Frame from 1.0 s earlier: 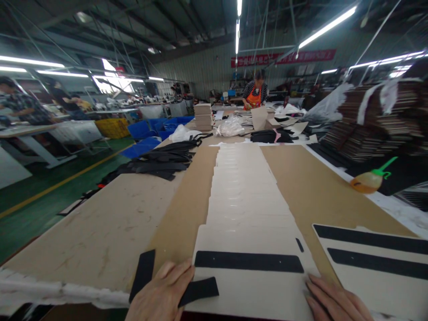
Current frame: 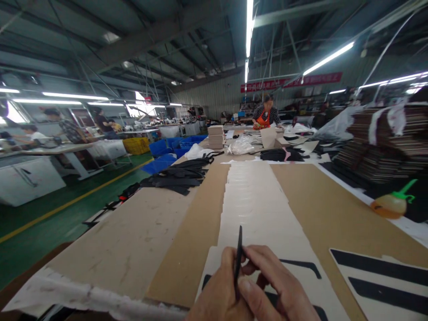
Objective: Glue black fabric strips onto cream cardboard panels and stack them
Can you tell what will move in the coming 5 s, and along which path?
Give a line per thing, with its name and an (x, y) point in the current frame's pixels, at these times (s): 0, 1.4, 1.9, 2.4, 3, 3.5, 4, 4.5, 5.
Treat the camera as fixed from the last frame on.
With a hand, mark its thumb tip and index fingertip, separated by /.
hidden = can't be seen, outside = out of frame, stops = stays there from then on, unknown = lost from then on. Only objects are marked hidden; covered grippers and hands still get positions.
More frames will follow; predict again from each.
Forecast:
cream cardboard panel with black back: (294, 299) (294, 299) (294, 299) (254, 313) (243, 302) (238, 294) (241, 294) (258, 293) (261, 296)
black fabric strip: (238, 263) (330, 316) (307, 306) (292, 300) (248, 264) (246, 263) (249, 262) (259, 265) (258, 263)
right hand: (246, 280)/(235, 255) (342, 288)/(316, 248) unknown

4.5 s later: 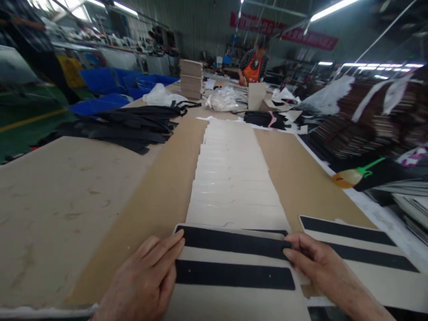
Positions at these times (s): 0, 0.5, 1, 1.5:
left hand: (171, 262)/(187, 242) (172, 263)/(186, 241) (170, 263)/(186, 241) (182, 264)/(191, 236)
right hand: (284, 249)/(283, 252) (285, 242)/(286, 238) (283, 240)/(283, 242) (288, 249)/(273, 244)

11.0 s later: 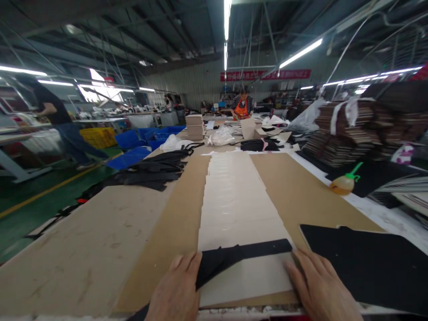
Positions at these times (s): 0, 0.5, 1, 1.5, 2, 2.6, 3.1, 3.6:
cream cardboard panel with black back: (246, 269) (245, 286) (244, 304) stops
black fabric strip: (201, 272) (196, 273) (189, 275) (223, 288) (236, 282) (207, 283) (215, 277) (217, 291)
black fabric strip: (194, 278) (188, 277) (180, 275) (215, 286) hidden hidden (210, 278) (198, 277)
right hand: (296, 273)/(287, 264) (301, 304)/(297, 278) unknown

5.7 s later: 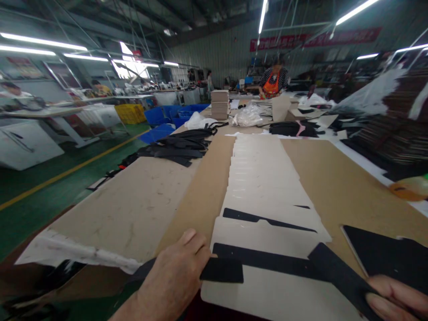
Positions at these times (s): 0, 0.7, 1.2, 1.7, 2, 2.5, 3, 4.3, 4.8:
cream cardboard panel with black back: (271, 279) (266, 275) (265, 274) (268, 271) (269, 269) (269, 268) (268, 267) (267, 271) (272, 270)
black fabric strip: hidden (267, 236) (264, 235) (266, 235) (267, 239) (261, 235) (261, 235) (259, 232) outside
black fabric strip: (191, 269) (198, 257) (198, 256) (194, 253) (189, 251) (188, 251) (188, 250) (196, 248) (188, 250)
left hand: (199, 262)/(207, 268) (218, 255)/(228, 243) (214, 259)/(226, 240) (206, 263)/(227, 240) (205, 258)/(226, 238) (206, 253)/(224, 239) (205, 255)/(224, 240) (220, 246)/(237, 226) (212, 247)/(226, 229)

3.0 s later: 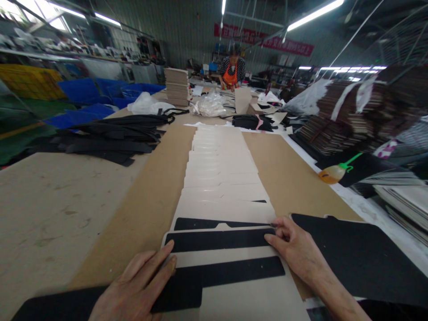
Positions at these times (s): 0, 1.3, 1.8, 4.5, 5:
cream cardboard panel with black back: (227, 287) (225, 298) (231, 294) outside outside
black fabric strip: (222, 240) (220, 239) (350, 235) stops
black fabric strip: (114, 301) (127, 295) (110, 305) hidden hidden
left hand: (146, 295)/(176, 264) (168, 277)/(192, 241) (155, 282)/(177, 251) unknown
right hand: (269, 233)/(270, 228) (267, 254)/(235, 235) (294, 265)/(276, 250) unknown

